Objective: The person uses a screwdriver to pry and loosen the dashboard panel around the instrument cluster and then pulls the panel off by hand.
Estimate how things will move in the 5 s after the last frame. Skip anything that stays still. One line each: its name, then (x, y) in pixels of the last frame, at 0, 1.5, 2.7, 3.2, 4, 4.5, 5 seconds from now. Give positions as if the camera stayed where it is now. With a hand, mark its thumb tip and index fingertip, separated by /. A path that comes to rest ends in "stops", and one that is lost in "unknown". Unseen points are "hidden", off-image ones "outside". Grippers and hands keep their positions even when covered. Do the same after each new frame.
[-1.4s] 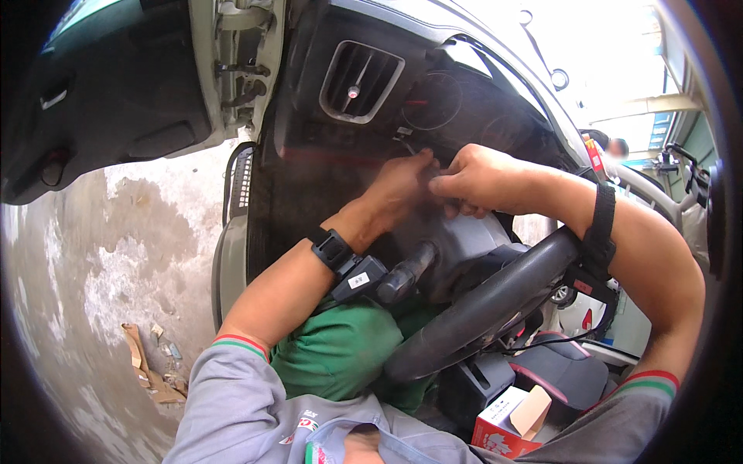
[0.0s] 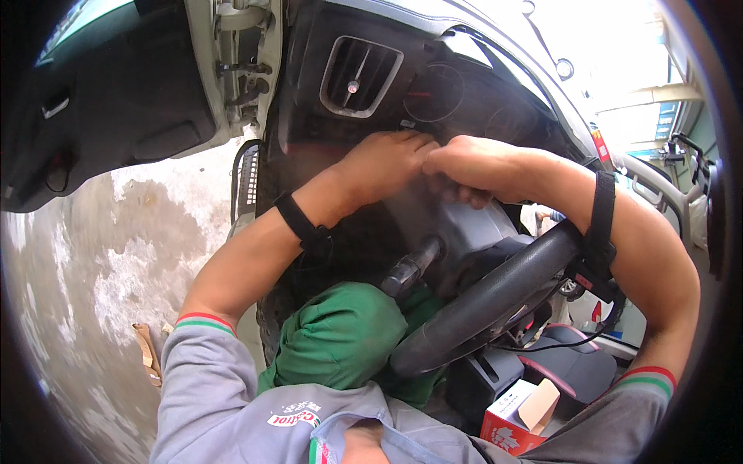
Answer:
black-handled screwdriver: hidden (436, 129) (433, 155) (434, 158) stops
left hand: (413, 165)/(433, 146) (429, 142)/(436, 125) (423, 142)/(432, 148) (425, 145)/(432, 148) (429, 144)/(443, 150) (424, 143)/(438, 151) (422, 146)/(434, 149)
right hand: (430, 169)/(441, 187) (449, 139)/(460, 132) (451, 168)/(470, 178) (445, 177)/(458, 174) (440, 186)/(454, 177) (443, 183)/(457, 178) (445, 184)/(460, 185)

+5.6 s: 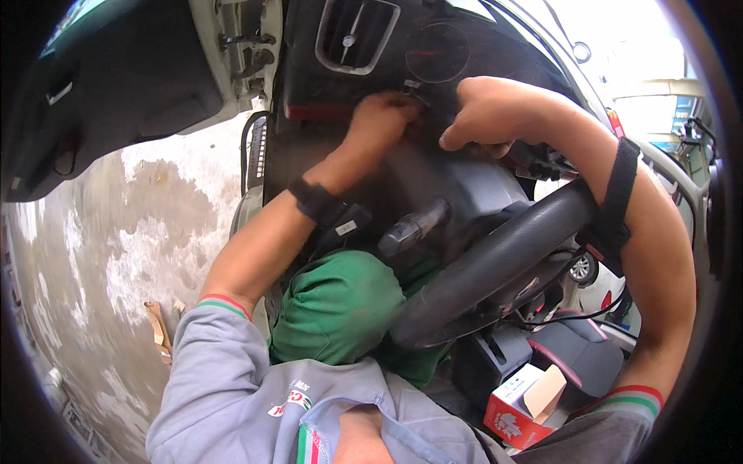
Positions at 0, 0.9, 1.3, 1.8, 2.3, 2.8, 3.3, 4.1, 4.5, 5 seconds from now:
black-handled screwdriver: (441, 117) hidden hidden hidden hidden (442, 83) (627, 99) (573, 83) (569, 83) (565, 92)
left hand: (415, 107)/(421, 100) (414, 97)/(426, 94) (405, 107)/(417, 98) (411, 116)/(410, 117) (357, 114)/(371, 101) outside outside outside outside outside
right hand: (466, 138)/(478, 145) (456, 131)/(478, 145) (447, 133)/(463, 148) (439, 113)/(460, 128) (441, 97)/(447, 107) (471, 86)/(448, 110) (635, 98)/(619, 104) (576, 85)/(575, 78) (571, 82)/(570, 78) (565, 92)/(568, 89)

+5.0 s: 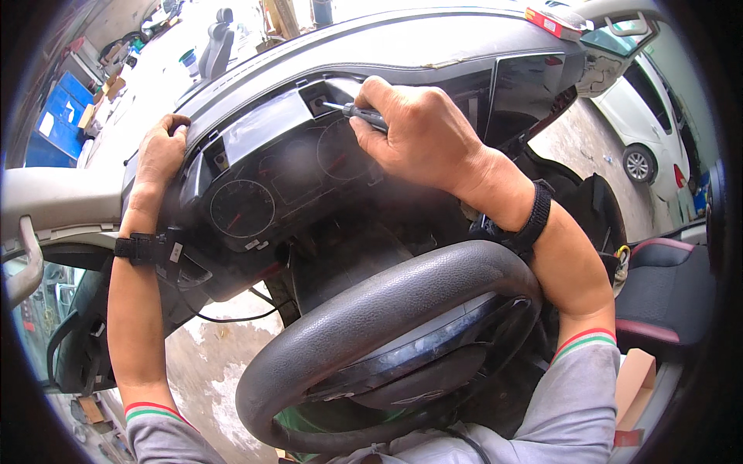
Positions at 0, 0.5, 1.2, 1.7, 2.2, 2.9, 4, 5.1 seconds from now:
black-handled screwdriver: (362, 114) (329, 109) (351, 98) (350, 101) (344, 103) (353, 100) (345, 101) (355, 107)
left hand: (181, 125)/(184, 121) (182, 124)/(186, 118) (191, 122)/(197, 107) (192, 121)/(197, 108) (194, 129)/(197, 109) (188, 132)/(194, 118) (182, 137)/(187, 122) (195, 128)/(197, 121)
right hand: (358, 117)/(367, 102) (366, 129)/(369, 126) (353, 98)/(370, 90) (369, 106)/(372, 90) (365, 110)/(361, 95) (368, 100)/(373, 87) (354, 109)/(371, 92) (369, 112)/(377, 104)

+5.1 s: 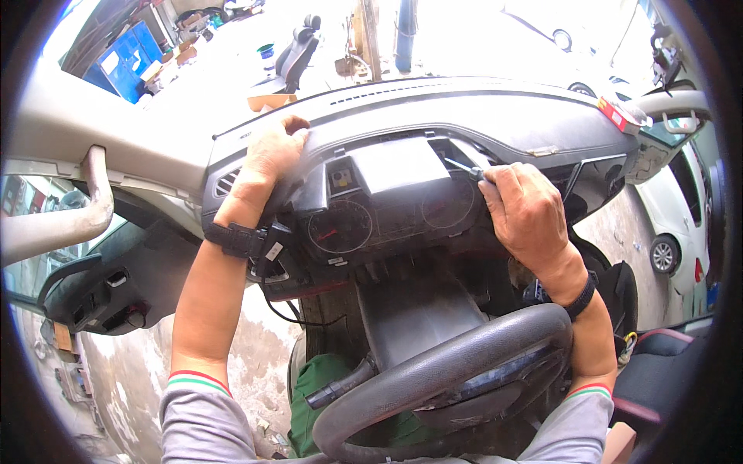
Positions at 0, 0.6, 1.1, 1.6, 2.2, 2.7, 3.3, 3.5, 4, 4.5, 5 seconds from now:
black-handled screwdriver: (477, 173) (475, 172) (471, 172) (472, 169) (469, 167) (468, 158) hidden hidden hidden hidden hidden
left hand: (304, 131)/(304, 124) (299, 130)/(297, 119) (293, 131)/(292, 120) (292, 132)/(291, 120) (292, 126)/(292, 116) (293, 112)/(292, 104) (426, 136)/(426, 134) (428, 141)/(423, 135) (435, 144)/(426, 136) (431, 143)/(423, 135) (427, 146)/(417, 138)
right hand: (488, 181)/(496, 176) (488, 187)/(492, 178) (484, 186)/(489, 180) (477, 183)/(489, 173) (481, 172)/(491, 165) (483, 168)/(490, 152) (489, 170)/(478, 150) (486, 173)/(473, 157) (484, 172)/(475, 164) (483, 182)/(473, 185) (491, 174)/(483, 175)

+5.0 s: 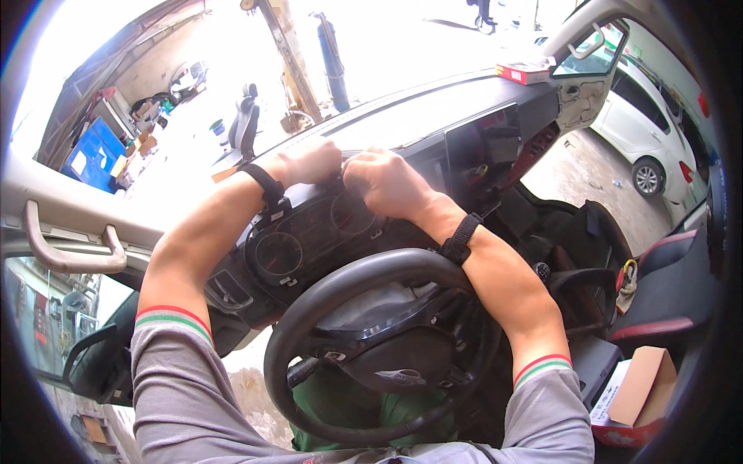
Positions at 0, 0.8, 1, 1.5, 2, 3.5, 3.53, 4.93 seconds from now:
black-handled screwdriver: hidden (373, 156) (378, 156) (382, 163) (378, 149) (264, 211) (264, 211) (269, 221)
left hand: (334, 177)/(326, 173) (325, 174)/(322, 175) (327, 175)/(328, 173) (242, 172)/(240, 167) (239, 195)/(237, 188) (235, 194)/(232, 185) (235, 194)/(233, 185) (233, 186)/(228, 172)
right hand: (362, 179)/(354, 181) (370, 159)/(373, 143) (373, 160)/(377, 143) (364, 161)/(387, 152) (367, 148)/(385, 138) (269, 210)/(273, 198) (269, 210)/(271, 198) (290, 236)/(297, 233)

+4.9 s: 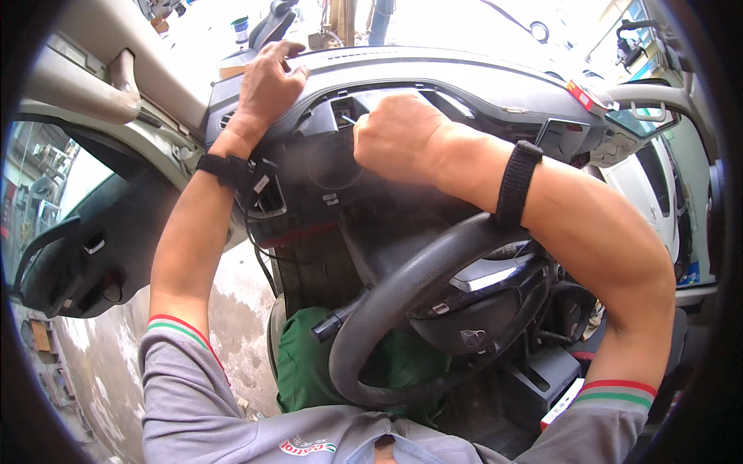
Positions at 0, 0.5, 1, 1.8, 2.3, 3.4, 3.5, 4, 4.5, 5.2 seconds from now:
black-handled screwdriver: (352, 121) (341, 121) hidden hidden hidden hidden hidden hidden (338, 111) (347, 115)
left hand: (303, 66)/(302, 49) (326, 108)/(345, 91) (352, 128)/(358, 122) (356, 128)/(364, 120) (358, 135)/(362, 120) (349, 139)/(347, 123) (348, 137)/(346, 121) (310, 92)/(330, 72) (306, 86)/(323, 74) (313, 90)/(327, 82)
right hand: (376, 147)/(380, 147) (363, 156)/(366, 153) (355, 140)/(361, 144) (352, 148)/(361, 148) (365, 139)/(380, 132) (356, 144)/(356, 128) (343, 142)/(341, 124) (352, 136)/(351, 127) (366, 124)/(359, 110) (364, 121)/(361, 103)

